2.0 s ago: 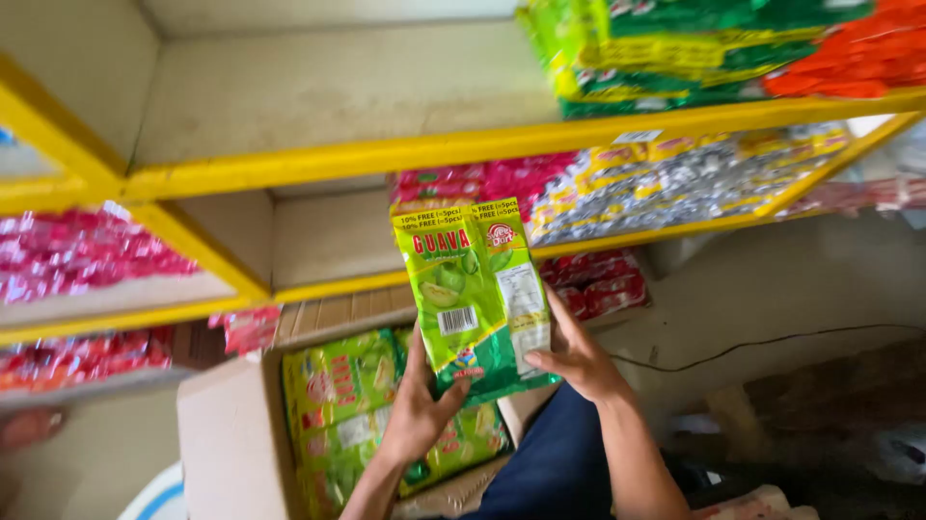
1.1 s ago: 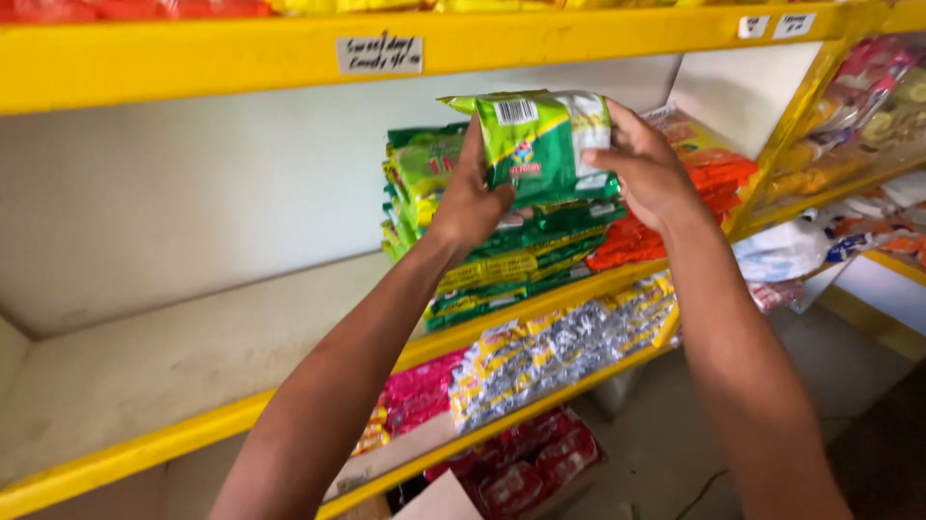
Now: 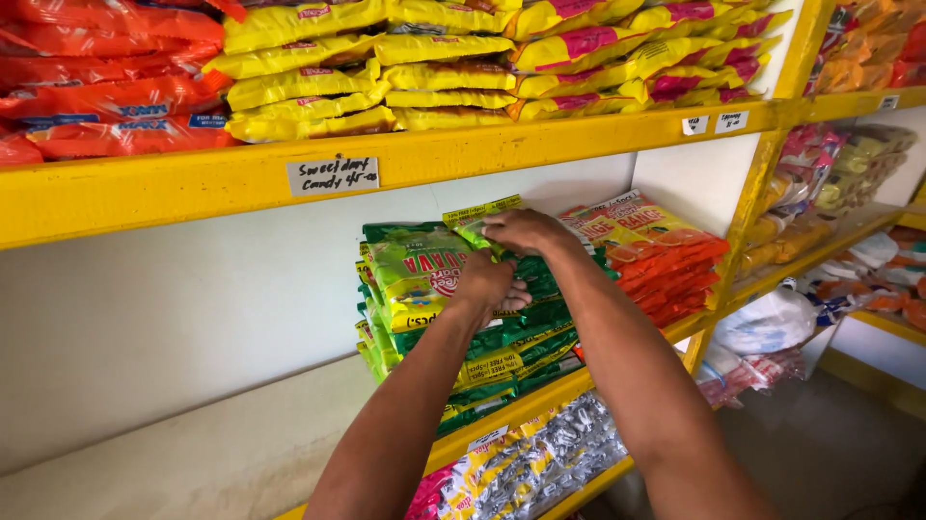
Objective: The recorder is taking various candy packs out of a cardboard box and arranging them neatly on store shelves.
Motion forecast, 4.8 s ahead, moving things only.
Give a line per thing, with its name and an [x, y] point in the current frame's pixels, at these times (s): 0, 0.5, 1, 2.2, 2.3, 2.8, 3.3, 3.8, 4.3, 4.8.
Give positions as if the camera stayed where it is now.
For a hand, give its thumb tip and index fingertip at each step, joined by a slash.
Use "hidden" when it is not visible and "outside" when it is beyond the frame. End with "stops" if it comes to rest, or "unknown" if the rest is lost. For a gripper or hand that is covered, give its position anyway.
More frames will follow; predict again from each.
green Sweet Dart guava candy pack: outside outside outside outside outside outside outside outside outside [389, 519]
left hand: [515, 263]/[512, 253] [508, 270]/[507, 262] [473, 340]/[466, 316] outside outside outside outside outside outside outside
right hand: [483, 234]/[483, 222] [481, 241]/[478, 230] [452, 235]/[459, 235] outside outside outside outside outside outside outside/[463, 515]

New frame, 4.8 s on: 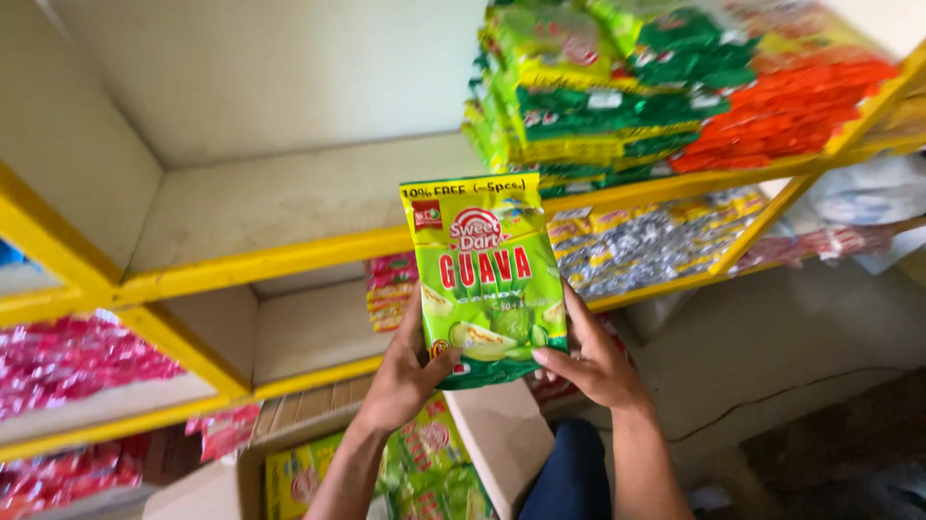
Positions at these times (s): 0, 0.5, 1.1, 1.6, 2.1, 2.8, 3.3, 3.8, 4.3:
green Sweet Dart guava candy pack: [483, 279] [561, 78] [540, 53] [535, 28] [532, 34] [532, 65] [564, 9] stops
left hand: [463, 354]/[435, 272] [525, 150]/[498, 62] [512, 75]/[490, 53] [537, 65]/[506, 56] [532, 97]/[505, 76] [405, 241]/[409, 233] [372, 357]/[376, 347] outside outside
right hand: [539, 356]/[552, 276] [612, 146]/[642, 73] [562, 60]/[559, 31] [501, 26]/[513, 0] [501, 25]/[510, 3] [475, 64]/[475, 65] [378, 298]/[372, 293] [411, 489]/[408, 487] outside

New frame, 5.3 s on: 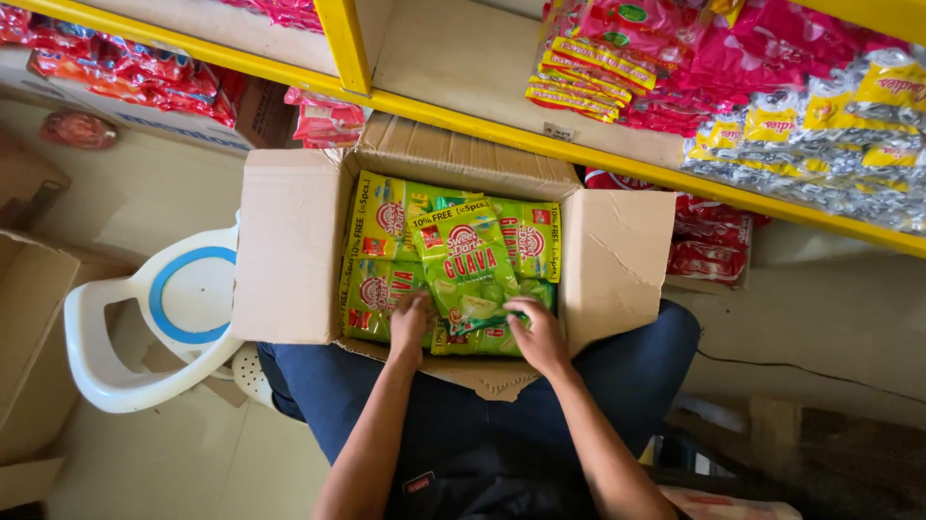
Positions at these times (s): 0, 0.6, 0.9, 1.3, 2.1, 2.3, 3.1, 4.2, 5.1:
green Sweet Dart guava candy pack: [466, 266] [491, 272] [534, 269] [744, 267] hidden hidden outside outside hidden
left hand: [422, 297]/[426, 293] [465, 314]/[455, 290] [482, 310]/[470, 268] [532, 295]/[526, 234] outside outside outside outside [552, 147]/[561, 168]
right hand: [506, 321]/[502, 309] [506, 318]/[505, 300] [530, 307]/[531, 279] [599, 294]/[600, 257] outside outside outside outside [610, 164]/[607, 138]

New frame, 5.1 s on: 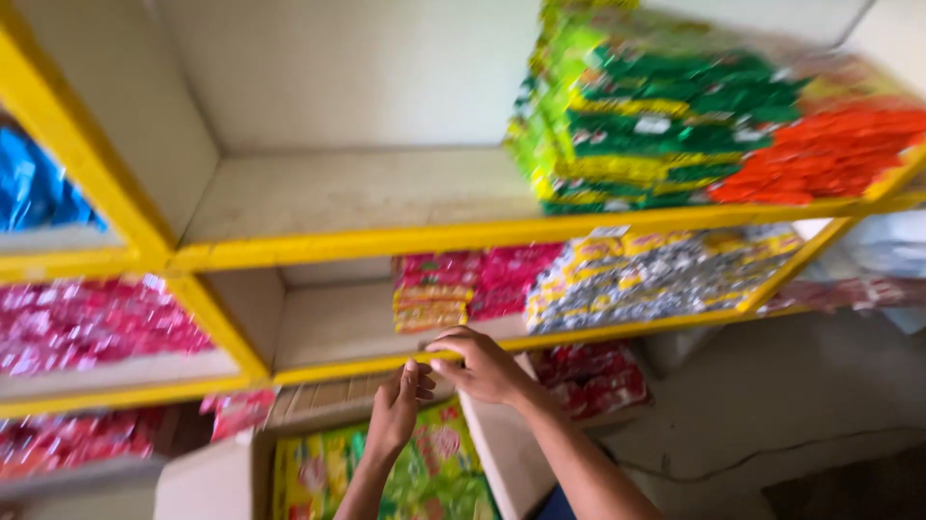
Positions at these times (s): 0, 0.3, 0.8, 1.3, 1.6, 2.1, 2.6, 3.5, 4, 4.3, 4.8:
green Sweet Dart guava candy pack: outside outside outside outside outside [416, 487] [404, 488] [457, 391] [558, 275] [646, 190] [719, 83]
left hand: [410, 367]/[428, 379] [392, 483]/[400, 487] outside outside outside outside/[365, 498] outside [456, 467]/[448, 424] [542, 352]/[530, 309] [622, 264]/[602, 212] [682, 131]/[665, 74]
right hand: [434, 365]/[430, 350] [425, 450]/[422, 437] outside/[446, 507] outside/[449, 509] [461, 489]/[457, 484] [470, 481]/[455, 474] [467, 488]/[453, 479] [506, 462]/[503, 419] [601, 359]/[602, 321] [688, 277]/[697, 239] [760, 130]/[768, 106]

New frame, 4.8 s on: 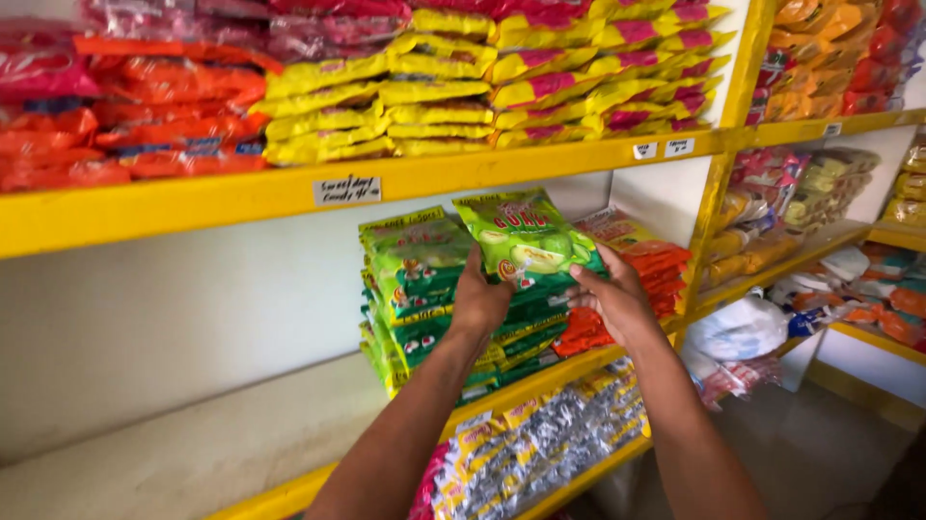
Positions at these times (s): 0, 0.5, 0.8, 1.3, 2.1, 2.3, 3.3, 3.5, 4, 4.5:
green Sweet Dart guava candy pack: [528, 238] [516, 235] [512, 235] [483, 233] [506, 224] [503, 225] hidden hidden hidden hidden
left hand: [516, 280]/[487, 236] [522, 272]/[498, 247] [532, 261]/[516, 234] [517, 270]/[490, 238] [393, 254]/[396, 249] [383, 261]/[361, 256] outside outside outside outside
right hand: [574, 268]/[575, 246] [551, 232]/[563, 212] [543, 234]/[535, 221] [479, 225]/[476, 208] [475, 236]/[475, 229] [480, 234]/[481, 230] outside outside outside outside

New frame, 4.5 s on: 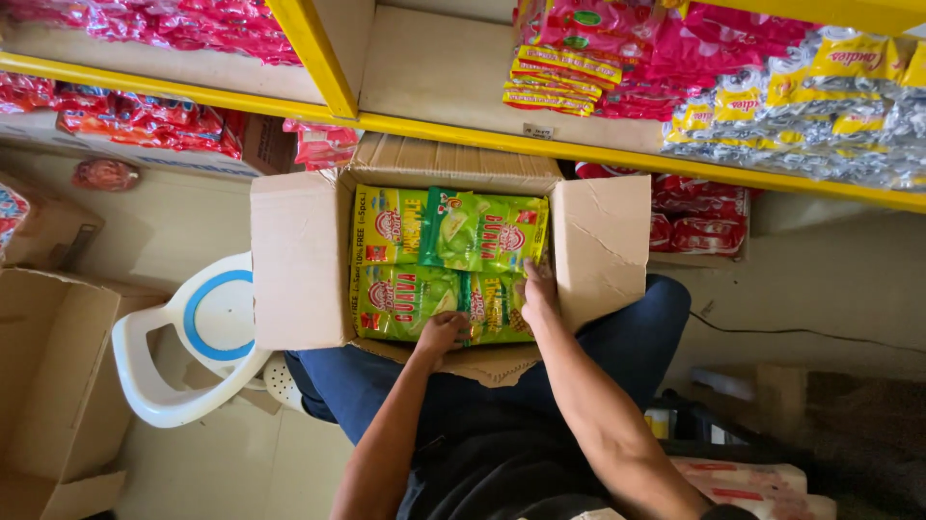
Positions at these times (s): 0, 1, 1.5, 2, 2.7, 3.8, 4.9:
green Sweet Dart guava candy pack: [486, 231] [475, 279] [477, 284] [497, 272] [609, 199] outside outside
left hand: [464, 315]/[468, 316] [449, 284]/[455, 271] [450, 287]/[454, 268] [469, 318]/[452, 295] [555, 273]/[563, 210] outside outside
right hand: [526, 259]/[532, 251] [508, 275]/[515, 268] [514, 283]/[523, 273] [520, 281]/[511, 276] [619, 283]/[632, 239] outside outside

